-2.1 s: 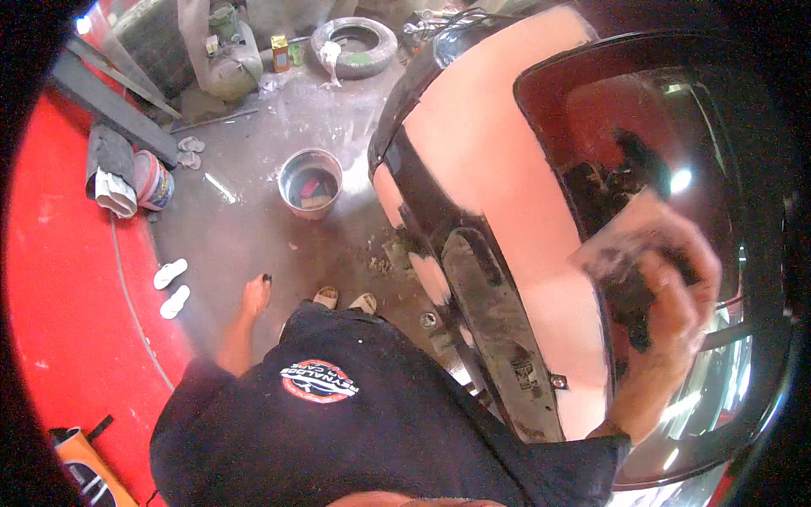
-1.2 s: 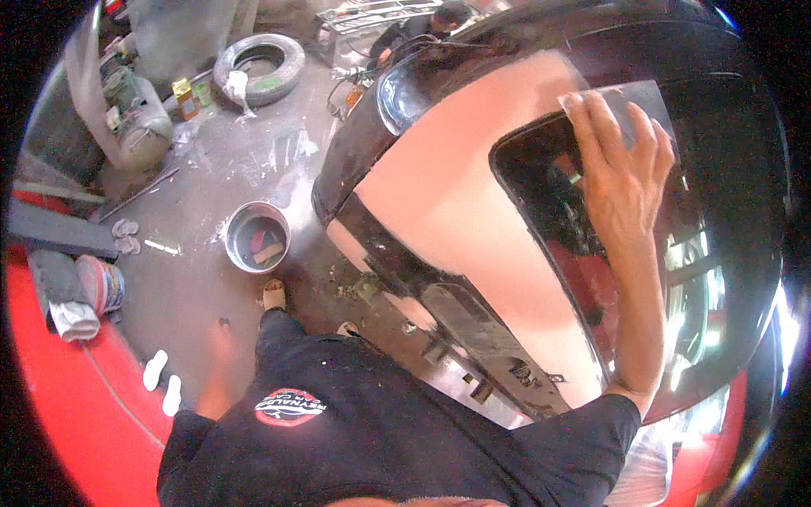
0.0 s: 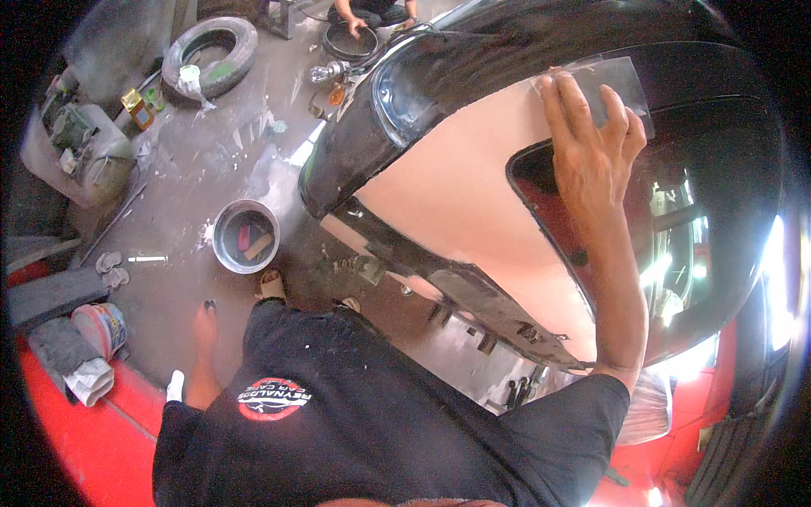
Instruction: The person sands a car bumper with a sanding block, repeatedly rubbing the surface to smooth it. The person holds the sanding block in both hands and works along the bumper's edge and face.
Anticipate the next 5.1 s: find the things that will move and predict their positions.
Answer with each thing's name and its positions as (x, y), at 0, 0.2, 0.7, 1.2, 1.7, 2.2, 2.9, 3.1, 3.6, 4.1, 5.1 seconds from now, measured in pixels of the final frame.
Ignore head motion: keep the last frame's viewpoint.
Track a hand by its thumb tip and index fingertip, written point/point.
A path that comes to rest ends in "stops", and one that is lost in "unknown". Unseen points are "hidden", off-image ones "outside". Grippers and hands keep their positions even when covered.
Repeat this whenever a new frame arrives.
putty-stained metal spreader: (603, 99) (601, 103) (600, 139) (334, 284) (407, 294) (395, 293) (361, 234) (367, 226) (354, 226) (323, 316) (357, 273)
shiny metal spreader: (209, 307) (208, 303) (212, 281) (303, 250) (287, 267) (286, 303) (198, 207) (209, 216) (217, 231) (233, 229) (230, 248)
left hand: (210, 309)/(206, 304) (210, 305)/(207, 302) (204, 273)/(203, 269) (290, 238)/(307, 227) (271, 249)/(283, 236) (270, 288)/(277, 279) (189, 188)/(201, 185) (199, 195)/(211, 195) (208, 210)/(220, 208) (229, 205)/(241, 203) (229, 227)/(246, 224)
right hand: (568, 126)/(552, 86) (571, 135)/(556, 95) (569, 154)/(556, 113) (329, 336)/(308, 315) (411, 300)/(416, 280) (400, 296)/(405, 286) (364, 237)/(375, 228) (371, 225)/(383, 217) (358, 229)/(363, 223) (327, 319)/(339, 309) (361, 280)/(376, 268)

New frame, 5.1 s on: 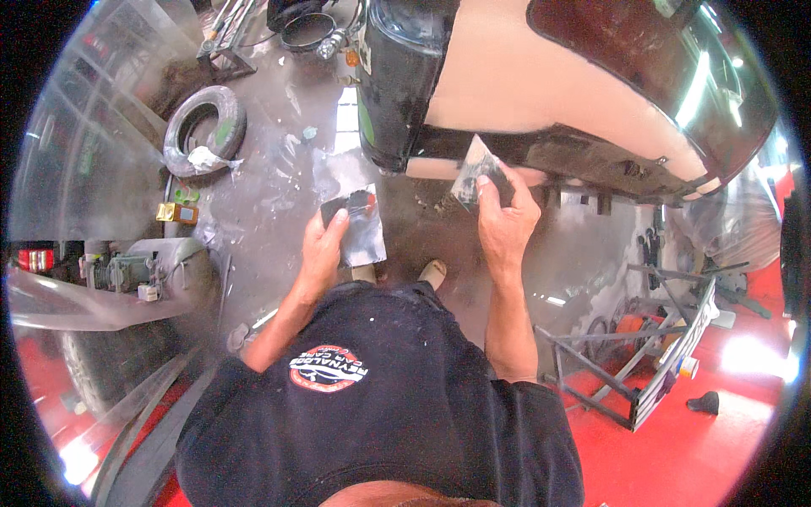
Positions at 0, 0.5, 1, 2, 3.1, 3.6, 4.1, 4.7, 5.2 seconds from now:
putty-stained metal spreader: (480, 176) (514, 34) outside (542, 120) (482, 46) (465, 82) (451, 92) (447, 176) (418, 219)
shiny metal spreader: (356, 228) (353, 232) (352, 227) (374, 211) (364, 226) (361, 224) (360, 223) (348, 210) (431, 203)
left hand: (345, 211)/(357, 201) (340, 221)/(348, 210) (339, 215)/(348, 205) (361, 194)/(371, 186) (349, 211)/(359, 204) (346, 209)/(356, 203) (349, 207)/(358, 200) (329, 191)/(339, 182) (406, 210)/(417, 190)
right hand: (487, 180)/(493, 163) (523, 9)/(535, 4) outside (553, 108)/(555, 97) (485, 13)/(480, 0) (468, 56)/(469, 53) (459, 93)/(456, 82) (444, 183)/(448, 165) (415, 244)/(423, 208)

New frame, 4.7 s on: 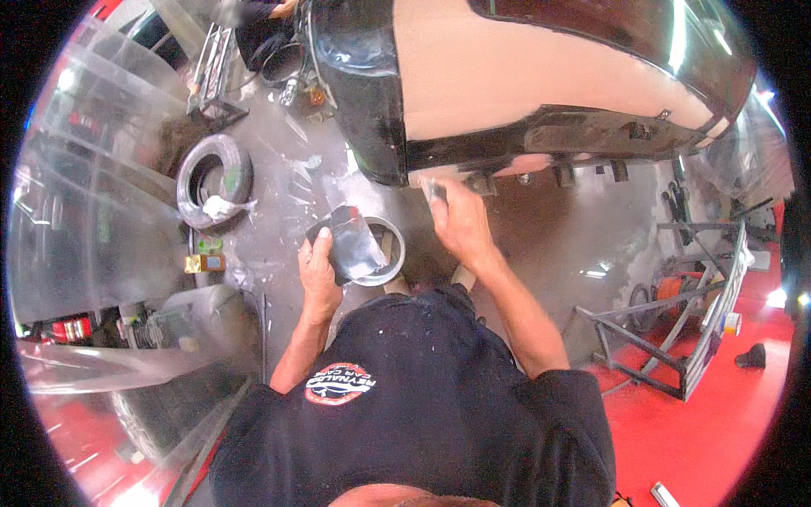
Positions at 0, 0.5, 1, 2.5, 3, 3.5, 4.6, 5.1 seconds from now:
putty-stained metal spreader: (437, 190) (416, 241) (430, 209) (458, 210) (573, 240) (585, 272) (556, 221) (501, 199)
shiny metal spreader: (350, 245) (427, 222) (409, 215) (429, 227) (558, 244) (607, 234) (542, 185) (491, 162)
left hand: (326, 232)/(335, 219) (403, 235)/(410, 212) (401, 215)/(429, 212) (430, 242)/(435, 210) (564, 248)/(564, 242) (599, 230)/(597, 219) (435, 226)/(428, 223) (460, 165)/(458, 131)
right hand: (436, 198)/(437, 179) (419, 266)/(418, 230) (420, 240)/(420, 213) (458, 215)/(459, 192) (591, 229)/(581, 221) (594, 250)/(591, 240) (557, 195)/(565, 192) (500, 185)/(511, 174)

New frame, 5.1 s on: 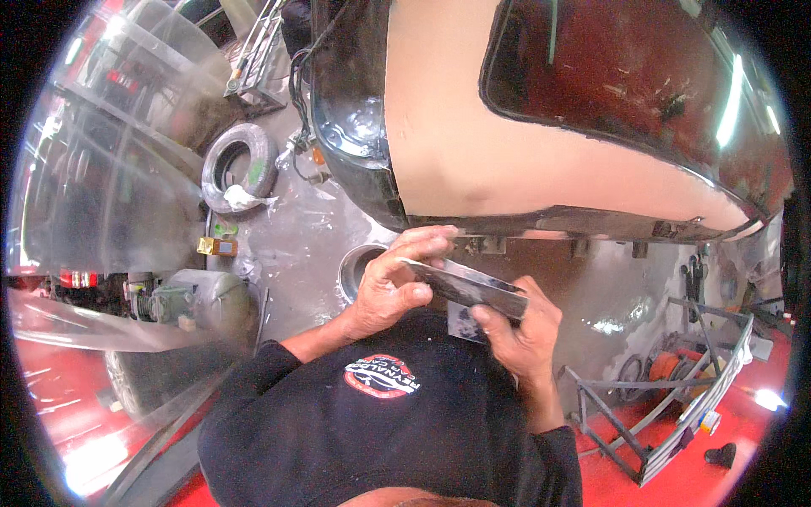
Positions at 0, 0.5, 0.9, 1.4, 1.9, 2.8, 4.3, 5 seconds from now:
putty-stained metal spreader: (466, 326) (500, 231) (494, 194) (485, 188) (446, 189) (528, 292) (608, 307) (694, 271)
shiny metal spreader: (466, 288) (307, 275) (398, 286) (398, 266) (357, 271) (451, 200) (623, 293) (681, 272)
left hand: (429, 290)/(441, 247) (281, 213)/(375, 213) (390, 226)/(459, 193) (374, 208)/(451, 186) (264, 223)/(409, 157) (465, 145)/(477, 109) (620, 271)/(621, 286) (688, 265)/(687, 257)
right hand: (470, 312)/(485, 301) (519, 223)/(530, 196) (518, 185)/(523, 158) (509, 179)/(511, 154) (484, 190)/(491, 162) (534, 300)/(545, 283) (597, 314)/(615, 299) (696, 270)/(698, 266)

